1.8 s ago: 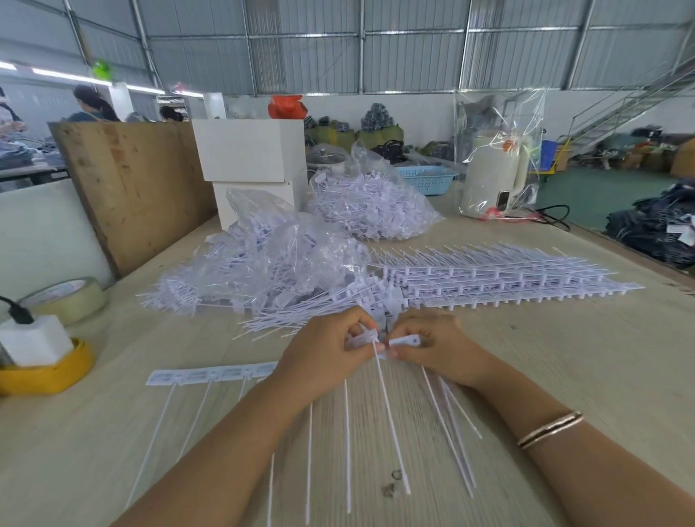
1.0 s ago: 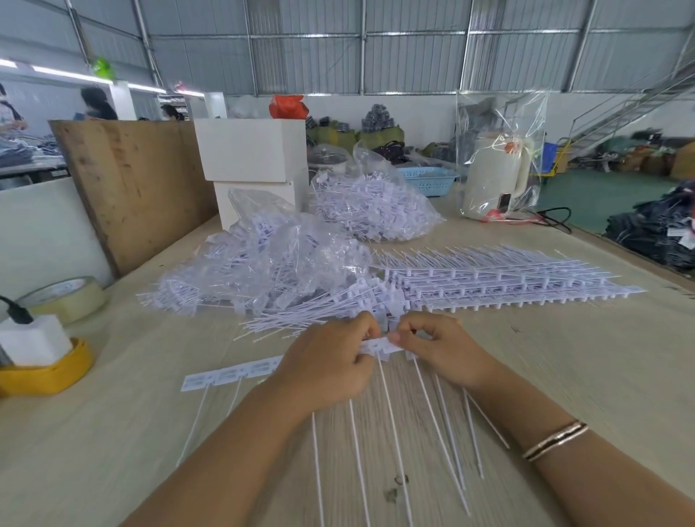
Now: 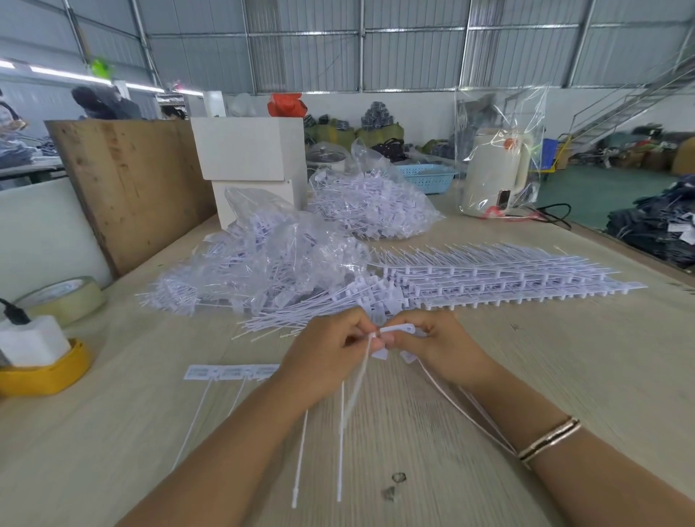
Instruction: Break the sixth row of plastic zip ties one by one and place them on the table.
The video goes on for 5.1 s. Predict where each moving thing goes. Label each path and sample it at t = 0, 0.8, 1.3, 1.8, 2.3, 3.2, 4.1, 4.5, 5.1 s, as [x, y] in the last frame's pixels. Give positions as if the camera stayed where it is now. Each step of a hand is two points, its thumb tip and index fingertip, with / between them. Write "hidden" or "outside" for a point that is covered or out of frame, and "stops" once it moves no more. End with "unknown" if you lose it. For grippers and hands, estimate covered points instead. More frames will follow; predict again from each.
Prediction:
row of white plastic zip ties: [271, 372] [284, 368] [288, 353] [284, 357] [287, 355] [362, 347] [351, 348] [352, 340] [363, 347]
left hand: [384, 341]/[376, 341] [388, 350]/[395, 301] [380, 335]/[379, 318] [382, 337]/[388, 328] [382, 338]/[377, 315] [376, 344]/[381, 319] [377, 332]/[376, 327] [376, 338]/[375, 325] [389, 349]/[385, 319]
right hand: [380, 334]/[377, 338] [365, 344]/[366, 358] [378, 330]/[387, 343] [381, 331]/[386, 339] [393, 337]/[394, 331] [390, 321]/[393, 340] [383, 324]/[376, 330] [386, 336]/[388, 334] [370, 332]/[371, 346]

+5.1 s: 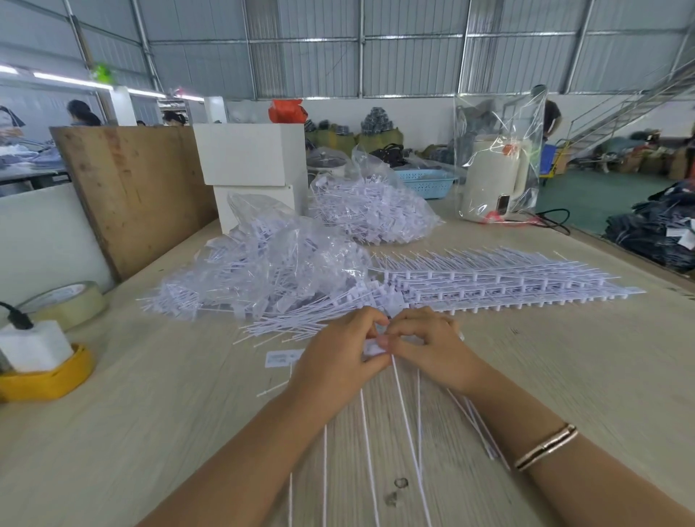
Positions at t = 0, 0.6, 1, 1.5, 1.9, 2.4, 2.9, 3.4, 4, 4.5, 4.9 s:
row of white plastic zip ties: [367, 350] [364, 342] [367, 337] [358, 337] [354, 330] [369, 349] [373, 339] [374, 333] [374, 331] [357, 330] [372, 342]
left hand: [393, 352]/[389, 322] [377, 343]/[383, 325] [383, 343]/[388, 319] [381, 339]/[379, 324] [373, 333]/[356, 318] [400, 356]/[382, 338] [382, 346]/[384, 328] [377, 339]/[387, 316] [373, 332]/[384, 313] [380, 332]/[376, 297] [390, 351]/[392, 327]
right hand: [374, 335]/[376, 349] [380, 335]/[383, 345] [385, 332]/[381, 330] [393, 327]/[396, 330] [404, 341]/[405, 344] [379, 335]/[388, 355] [387, 332]/[389, 346] [385, 331]/[379, 334] [386, 326]/[380, 336] [406, 332]/[409, 324] [380, 316]/[388, 340]

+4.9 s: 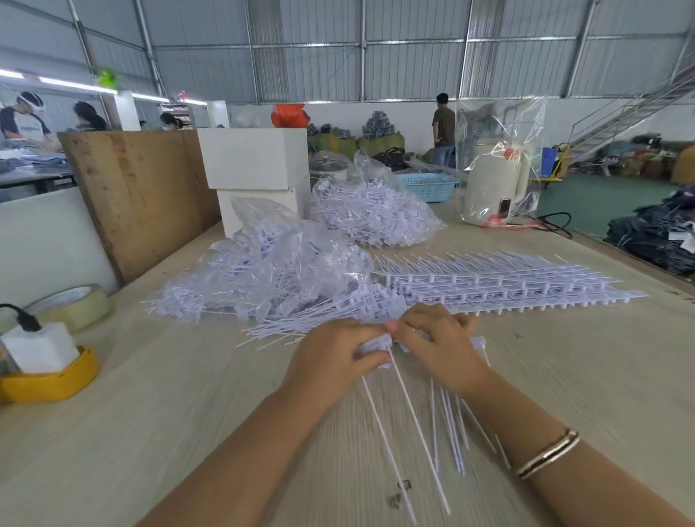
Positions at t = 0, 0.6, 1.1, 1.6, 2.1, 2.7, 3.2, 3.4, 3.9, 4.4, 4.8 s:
row of white plastic zip ties: [375, 344] [383, 335] [385, 331] [388, 330] [382, 337] hidden hidden hidden hidden hidden hidden
small bunch of white zip ties: [445, 397] [445, 397] [445, 397] [445, 397] [445, 397] [432, 374] [411, 371] [391, 369] [389, 368] [401, 345] [362, 313]
left hand: [393, 353]/[394, 329] [381, 342]/[388, 325] [382, 339]/[385, 324] [389, 339]/[392, 331] [387, 341]/[405, 333] [379, 337]/[378, 323] [409, 357]/[381, 365] [375, 354]/[371, 356] [404, 379]/[373, 368] [370, 356]/[369, 343] [335, 310]/[335, 300]
right hand: [383, 318]/[391, 343] [402, 315]/[405, 342] [384, 334]/[381, 339] [391, 329]/[384, 337] [399, 329]/[396, 335] [435, 310]/[432, 308] [433, 350]/[436, 369] [410, 356]/[410, 367] [414, 345]/[412, 357] [461, 304]/[456, 316] [460, 305]/[452, 312]

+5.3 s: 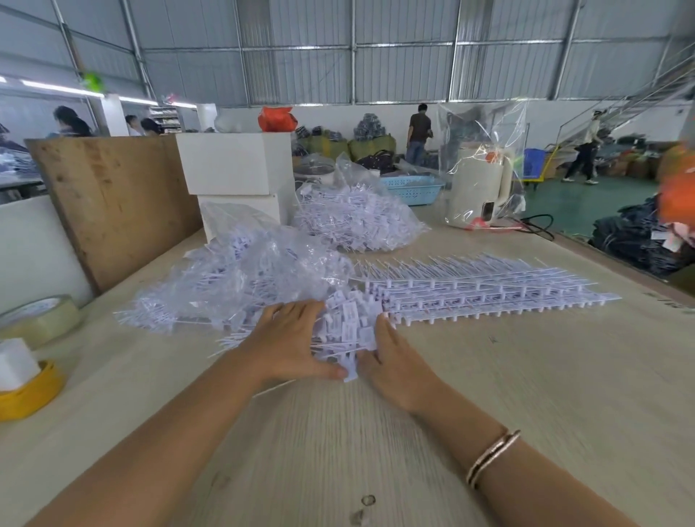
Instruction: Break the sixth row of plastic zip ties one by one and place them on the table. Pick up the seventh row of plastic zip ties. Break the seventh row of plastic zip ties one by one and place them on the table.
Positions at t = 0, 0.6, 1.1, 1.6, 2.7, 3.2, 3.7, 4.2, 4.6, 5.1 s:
row of white plastic zip ties: [494, 305] [494, 305] [494, 305] [506, 303] [415, 317] [374, 349] [307, 352] [209, 410] [191, 424] [228, 443]
pile of loose white zip ties: [331, 329] [323, 338] [335, 330] [341, 334] [341, 334] [341, 334] [341, 334] [341, 334] [341, 334] [311, 335]
left hand: [347, 372]/[326, 297] [328, 379]/[314, 316] [331, 364]/[323, 296] [376, 292]/[386, 301] [341, 243]/[329, 229] [345, 278]/[334, 243] [385, 304]/[398, 303] [372, 369]/[359, 354] [372, 381]/[353, 371] [334, 354]/[322, 397]
right hand: [356, 346]/[374, 309] [340, 351]/[370, 306] [332, 350]/[359, 302] [385, 325]/[380, 298] [422, 319]/[425, 284] [359, 354]/[365, 309] [431, 291]/[425, 302] [377, 342]/[390, 364] [369, 347]/[385, 372] [379, 370]/[389, 394]

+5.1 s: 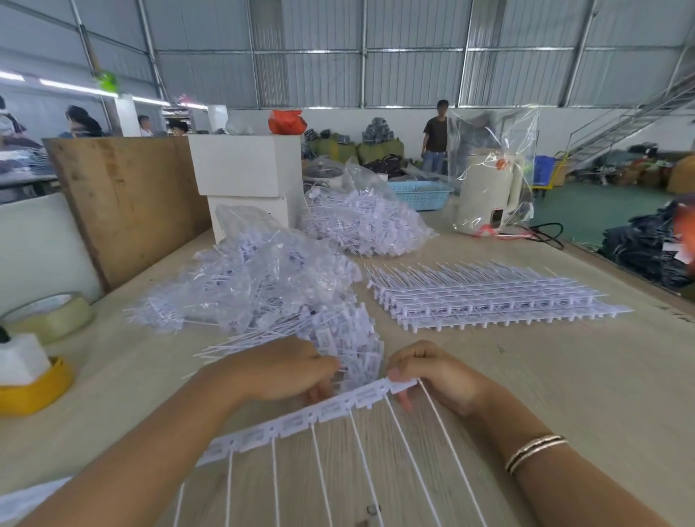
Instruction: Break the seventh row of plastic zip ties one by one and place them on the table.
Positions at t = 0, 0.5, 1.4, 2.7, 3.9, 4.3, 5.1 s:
row of white plastic zip ties: [233, 443] [243, 372] [248, 384] [226, 385] [246, 386] stops
left hand: [340, 358]/[327, 400] [361, 352]/[368, 347] [369, 357]/[373, 349] [368, 377]/[341, 377] [362, 364]/[359, 359] [363, 368]/[368, 369] [369, 371]/[381, 365]
right hand: [385, 375]/[395, 400] [395, 337]/[405, 364] [371, 350]/[371, 364] [374, 357]/[371, 355] [361, 365]/[365, 367] [360, 366]/[357, 367] [365, 360]/[365, 365]

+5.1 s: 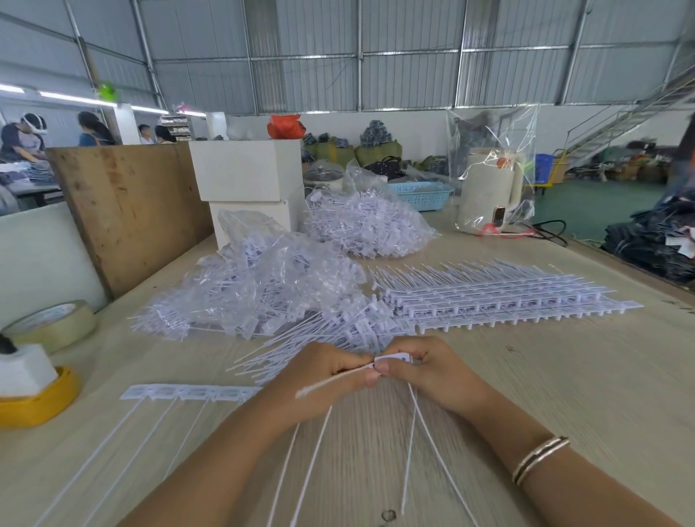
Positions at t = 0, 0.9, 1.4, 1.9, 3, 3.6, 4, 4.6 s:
row of white plastic zip ties: [252, 393] [253, 388] [267, 388] [259, 390] [250, 379] [268, 381] stops
left hand: [379, 374]/[391, 367] [377, 365]/[379, 316] [372, 372]/[371, 354] [366, 368]/[367, 363] [370, 356]/[336, 364] [388, 370]/[374, 360] [371, 364]/[374, 350] [372, 352]/[376, 342]
right hand: [374, 363]/[375, 368] [356, 362]/[365, 378] [382, 346]/[391, 364] [368, 364]/[374, 369] [373, 373]/[377, 361] [376, 357]/[388, 379] [373, 361]/[385, 377] [373, 355]/[374, 356]

